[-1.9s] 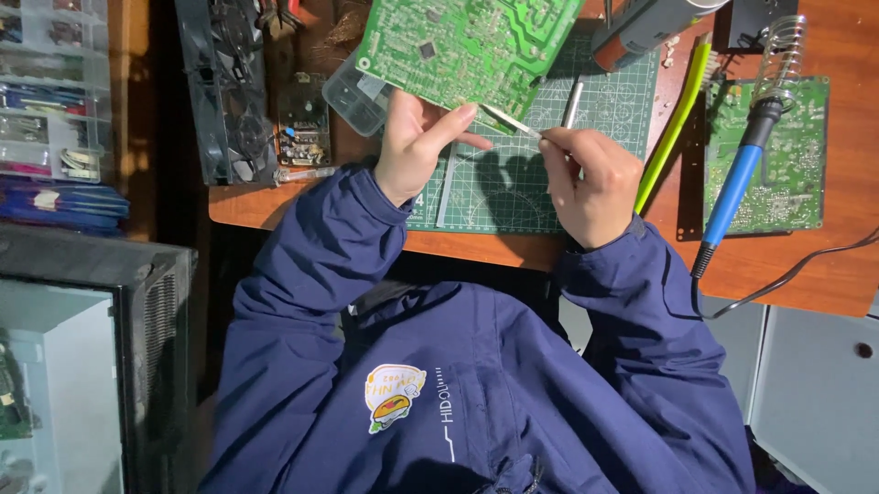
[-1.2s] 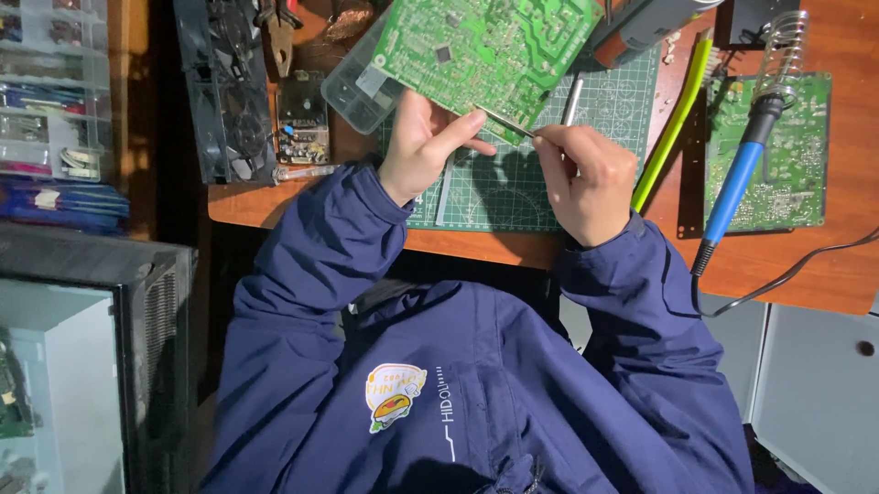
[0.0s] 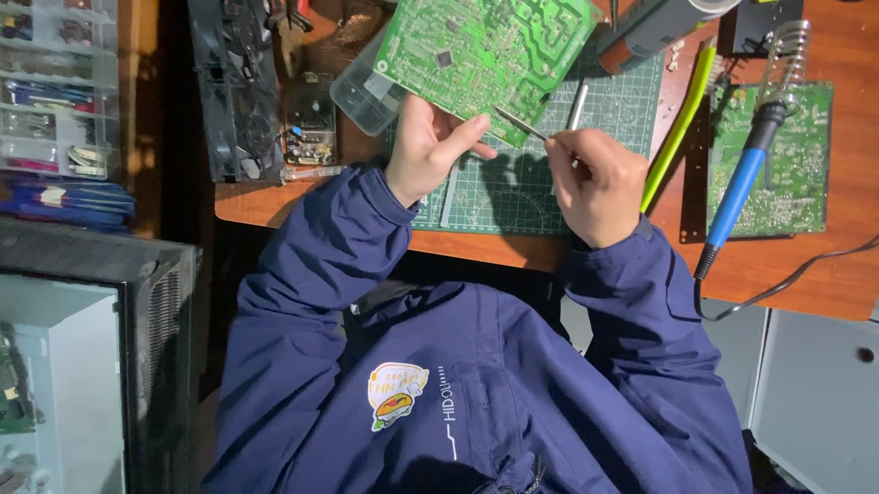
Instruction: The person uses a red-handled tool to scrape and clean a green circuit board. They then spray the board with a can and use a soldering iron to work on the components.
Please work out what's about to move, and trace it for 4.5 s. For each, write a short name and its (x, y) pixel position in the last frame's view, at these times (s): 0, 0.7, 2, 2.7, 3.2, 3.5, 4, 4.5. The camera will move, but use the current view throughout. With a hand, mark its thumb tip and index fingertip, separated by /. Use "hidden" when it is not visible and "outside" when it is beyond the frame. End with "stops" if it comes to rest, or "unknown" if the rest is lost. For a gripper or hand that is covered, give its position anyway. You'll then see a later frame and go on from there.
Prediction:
green circuit board: (485, 54) (466, 46) (476, 53) (479, 55) (471, 52) (484, 54) (473, 50) (475, 52)

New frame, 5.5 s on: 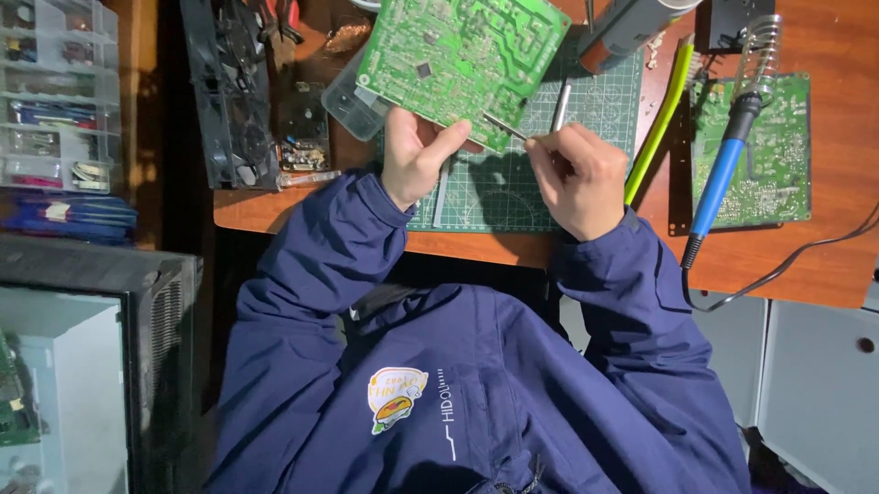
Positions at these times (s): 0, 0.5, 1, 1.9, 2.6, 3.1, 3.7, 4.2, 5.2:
red-handled needle file: (529, 140) (530, 139) (528, 143) (540, 145) (532, 148) (567, 139) (560, 190) (561, 189) (552, 197)
left hand: (466, 128)/(449, 144) (458, 131)/(459, 128) (459, 130)/(447, 141) (460, 120)/(413, 150) (471, 126)/(439, 167) (465, 116)/(424, 156) (476, 128)/(431, 155) (482, 134)/(435, 154) (486, 133)/(464, 146)
right hand: (533, 140)/(537, 156) (536, 139)/(538, 156) (530, 141)/(523, 146) (543, 143)/(551, 158) (534, 147)/(539, 165) (575, 144)/(581, 119) (540, 163)/(549, 155) (552, 166)/(536, 166) (534, 170)/(524, 173)

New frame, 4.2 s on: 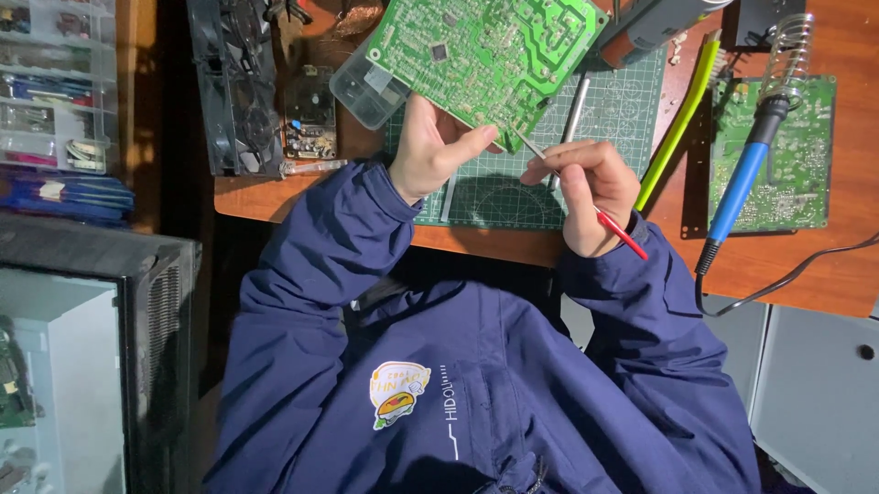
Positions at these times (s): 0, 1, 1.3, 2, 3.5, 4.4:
red-handled needle file: (577, 189) (567, 197) (560, 203) (546, 208) stops
left hand: (495, 128)/(445, 147) (500, 127)/(477, 140) (499, 128)/(480, 133) (496, 129)/(458, 132) (505, 133)/(467, 169) (507, 137)/(482, 170)
right hand: (570, 165)/(551, 164) (549, 168)/(539, 171) (541, 167)/(533, 178) (523, 175)/(526, 183) (529, 174)/(529, 181) (530, 177)/(529, 184)

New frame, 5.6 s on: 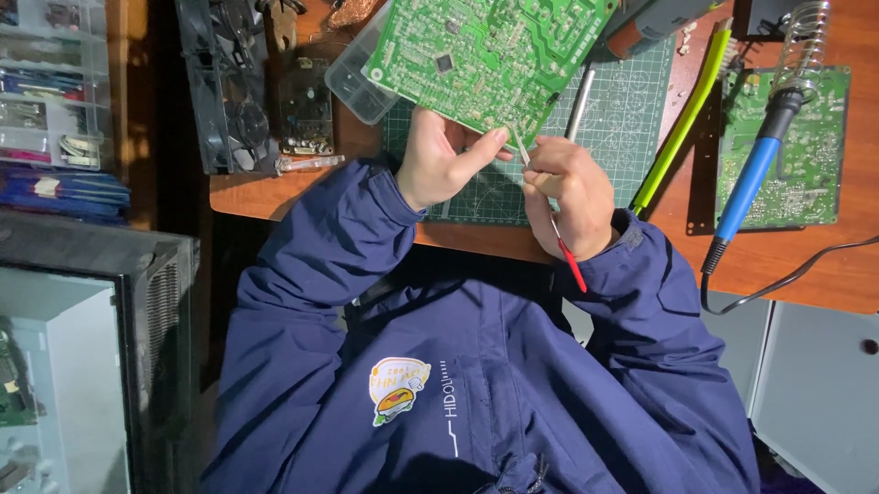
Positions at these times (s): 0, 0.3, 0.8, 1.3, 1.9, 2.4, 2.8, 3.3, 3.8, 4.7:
red-handled needle file: (551, 211) (548, 212) (548, 214) (548, 213) (547, 215) (559, 216) (570, 207) (605, 180) (610, 135) (600, 135)
left hand: (507, 135)/(492, 169) (509, 135)/(491, 172) (508, 136)/(486, 176) (503, 137)/(488, 144) (499, 139)/(501, 130) (505, 133)/(500, 151) (497, 129)/(439, 159) (489, 119)/(475, 70) (491, 125)/(481, 81) (500, 127)/(501, 108)
right hand: (533, 177)/(532, 183) (533, 178)/(532, 184) (533, 183)/(534, 188) (532, 182)/(530, 180) (527, 183)/(527, 179) (548, 185)/(545, 184) (550, 181)/(559, 179) (595, 141)/(598, 135) (627, 140)/(626, 107) (609, 129)/(614, 156)

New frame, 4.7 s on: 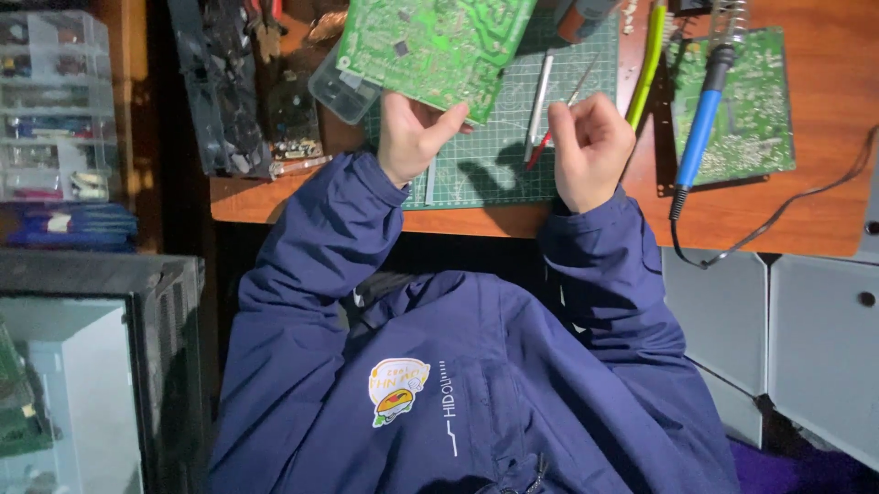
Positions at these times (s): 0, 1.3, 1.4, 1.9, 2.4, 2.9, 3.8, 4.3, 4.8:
green circuit board: (435, 44) (428, 40) (433, 39) (427, 24) (434, 26) (445, 29) stops
blue soldering iron: (709, 106) (669, 196) (653, 188) (611, 140) (596, 155) (596, 153) (595, 154) (587, 159) (587, 151)
left hand: (462, 109)/(461, 92) (466, 111)/(457, 62) (467, 108)/(460, 67) (444, 79)/(407, 121) (447, 79)/(408, 115) (445, 85)/(408, 106) (442, 76)/(421, 90) (444, 82)/(411, 101) (444, 81)/(413, 100)
right hand: (560, 99)/(568, 123) (675, 184)/(657, 167) (648, 169)/(636, 145) (588, 106)/(590, 113) (565, 134)/(576, 136) (571, 123)/(584, 140) (561, 128)/(580, 132) (554, 128)/(575, 137) (555, 121)/(575, 131)

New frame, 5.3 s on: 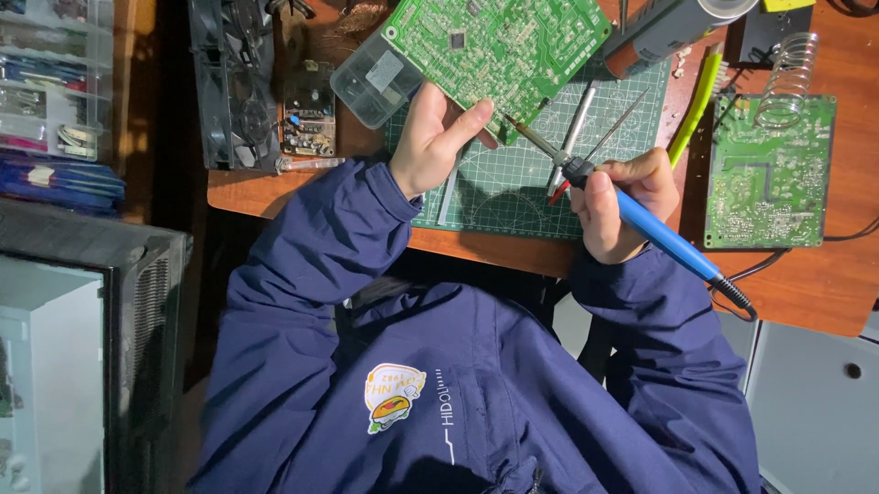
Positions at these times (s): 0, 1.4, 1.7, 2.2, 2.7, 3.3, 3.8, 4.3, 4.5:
blue soldering iron: (624, 204) (629, 208) (628, 210) (625, 215) stops
left hand: (485, 103)/(460, 111) (485, 108)/(440, 122) (486, 110)/(438, 126) (487, 112)/(441, 125) (484, 111)/(441, 125) (481, 96)/(459, 98) (483, 97)/(460, 100) (482, 100)/(471, 90) (484, 100)/(441, 111)

